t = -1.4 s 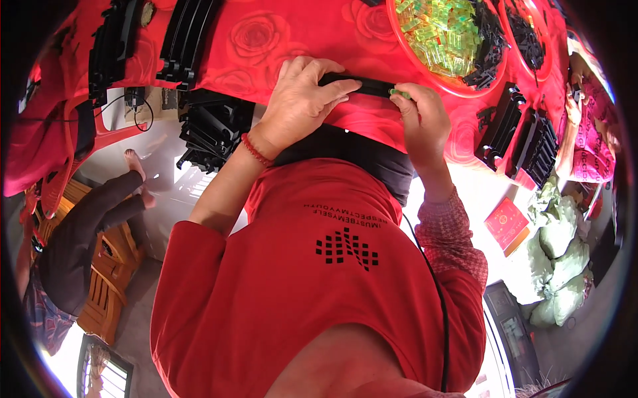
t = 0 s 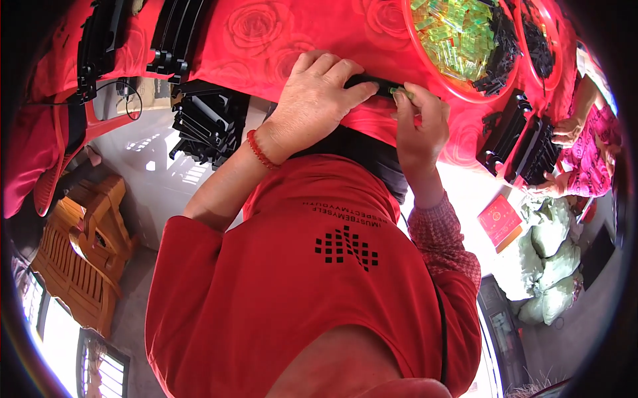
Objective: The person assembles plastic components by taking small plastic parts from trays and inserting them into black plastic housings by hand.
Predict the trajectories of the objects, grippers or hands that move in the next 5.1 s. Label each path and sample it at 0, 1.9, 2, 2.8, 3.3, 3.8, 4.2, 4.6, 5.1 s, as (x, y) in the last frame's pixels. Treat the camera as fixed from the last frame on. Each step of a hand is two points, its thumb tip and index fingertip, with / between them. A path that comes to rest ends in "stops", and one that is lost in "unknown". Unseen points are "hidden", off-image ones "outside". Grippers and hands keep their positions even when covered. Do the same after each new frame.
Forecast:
long black plastic housing: (363, 85) (372, 84) (377, 86) (387, 84) (392, 111) (391, 62) (390, 70) (387, 79) (398, 68)
left hand: (350, 97)/(370, 87) (346, 91)/(364, 84) (345, 91)/(360, 75) (354, 103)/(356, 51) (372, 106)/(391, 124) (367, 92)/(377, 78) (372, 88)/(378, 79) (366, 86)/(374, 85) (371, 77)/(373, 80)
right hand: (396, 97)/(405, 87) (407, 87)/(413, 82) (434, 73)/(442, 70) (457, 65)/(458, 63) (460, 64)/(468, 61) (374, 98)/(406, 62) (379, 95)/(403, 65) (378, 95)/(402, 75) (381, 88)/(410, 70)

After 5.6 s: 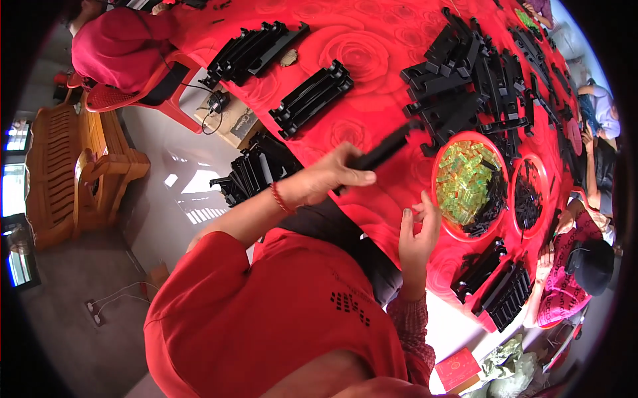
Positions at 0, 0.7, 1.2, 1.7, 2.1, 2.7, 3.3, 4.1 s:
long black plastic housing: (377, 156) (312, 80) (308, 87) (314, 85) stops
long black plastic housing: hidden hidden hidden hidden hidden (459, 39) (455, 72) (397, 170)
left hand: (373, 174)/(365, 164) (300, 85)/(295, 81) (294, 86)/(291, 85) (383, 94)/(384, 73) (457, 54)/(433, 34) (468, 60)/(450, 37) (447, 102)/(436, 72) (400, 187)/(397, 163)
right hand: (406, 211)/(424, 191) (404, 212)/(406, 204) (403, 210)/(405, 202) (402, 214)/(405, 207) (400, 217)/(401, 209) stops

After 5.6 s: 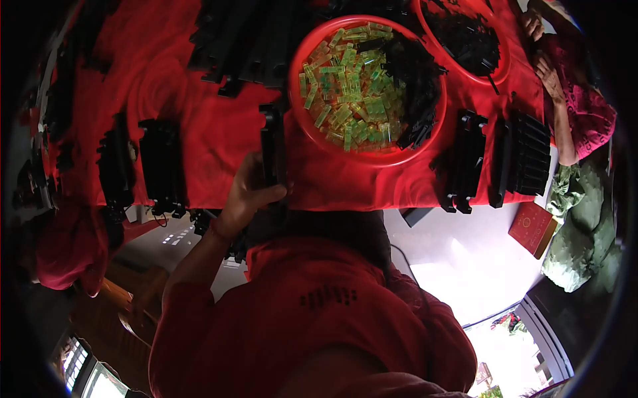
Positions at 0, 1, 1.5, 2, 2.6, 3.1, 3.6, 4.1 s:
long black plastic housing: (272, 159) (280, 185) (279, 163) (287, 191) (312, 197) (319, 192) (328, 194) (326, 198)
small translucent green plastic piece: hidden hidden hidden hidden hidden (349, 171) (329, 199) hidden
left hand: (284, 189)/(274, 162) (289, 225)/(279, 187) (293, 192)/(279, 164) (295, 208)/(291, 184) (316, 224)/(312, 190) (320, 222)/(319, 192) (331, 226)/(329, 195) (330, 226)/(329, 195)
right hand: (393, 232)/(392, 233) (392, 199)/(391, 202) (388, 225)/(387, 229) (433, 239)/(425, 240) (350, 109)/(372, 102) (350, 157)/(348, 151) (332, 190)/(333, 184) (323, 190)/(326, 189)

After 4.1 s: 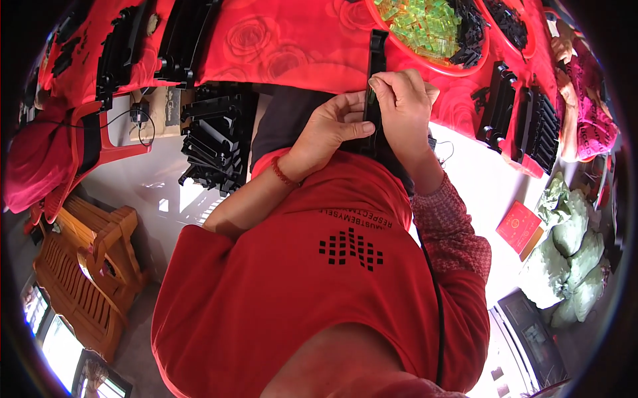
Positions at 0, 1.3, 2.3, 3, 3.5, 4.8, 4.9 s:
left hand: (371, 127)/(372, 97) (371, 139)/(375, 89) (369, 154)/(375, 96) (367, 142)/(374, 84) (368, 146)/(372, 80) (374, 135)/(368, 71) (375, 131)/(369, 66)
right hand: (375, 83)/(379, 80) (370, 99)/(379, 95) (374, 105)/(385, 105) (393, 103)/(373, 93) (371, 111)/(372, 93) (371, 96)/(373, 84) (375, 94)/(378, 84)

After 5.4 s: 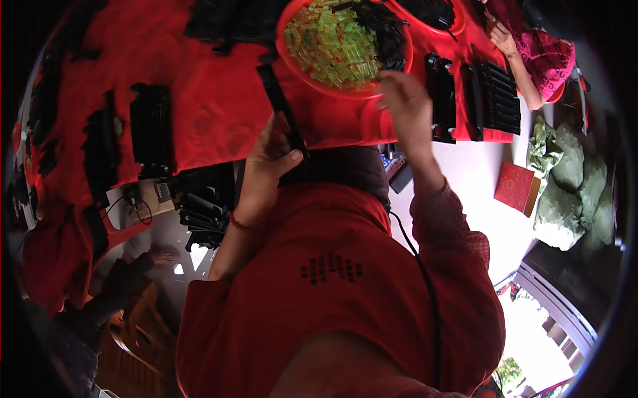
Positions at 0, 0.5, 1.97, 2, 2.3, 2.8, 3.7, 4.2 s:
long black plastic housing: (284, 114) (277, 114) (265, 114) stops
small flat black plastic strip: hidden hidden hidden hidden (367, 136) (376, 161) (343, 153) (348, 143)
left hand: (300, 154)/(279, 113) (296, 146)/(275, 125) (369, 129)/(369, 124) (366, 131)/(365, 125) (360, 137)/(361, 135) (367, 168)/(371, 169) (339, 158)/(351, 157) (343, 151)/(357, 137)
right hand: (385, 85)/(380, 76) (410, 102)/(420, 99) (383, 130)/(379, 121) (380, 132)/(375, 126) (374, 137)/(376, 136) (388, 168)/(387, 166) (429, 115)/(439, 99) (440, 108)/(468, 96)

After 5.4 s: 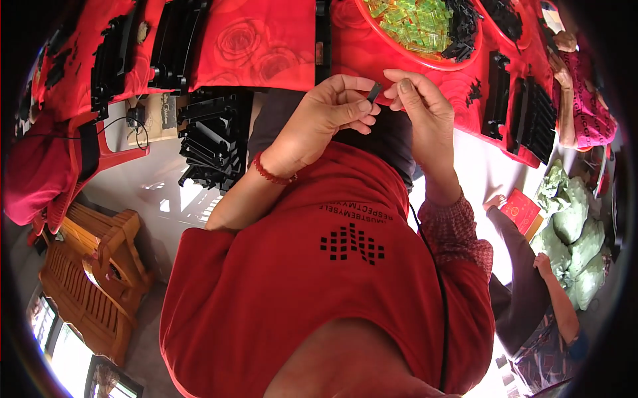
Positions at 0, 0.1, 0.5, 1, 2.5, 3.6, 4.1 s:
long black plastic housing: (323, 37) (323, 37) (323, 37) (323, 37) (331, 78) stops
small flat black plastic strip: (374, 94) (374, 93) (369, 86) (359, 86) (356, 79) hidden hidden
left hand: (368, 103)/(374, 88) (367, 102)/(371, 84) (366, 100)/(369, 81) (353, 90)/(359, 88) (320, 118)/(324, 101) (321, 105)/(326, 97) (321, 102)/(327, 98)
right hand: (399, 85)/(387, 75) (399, 85)/(388, 77) (387, 93)/(391, 90) (369, 99)/(377, 93) (370, 75)/(371, 66) (336, 63)/(342, 60) (339, 60)/(345, 61)

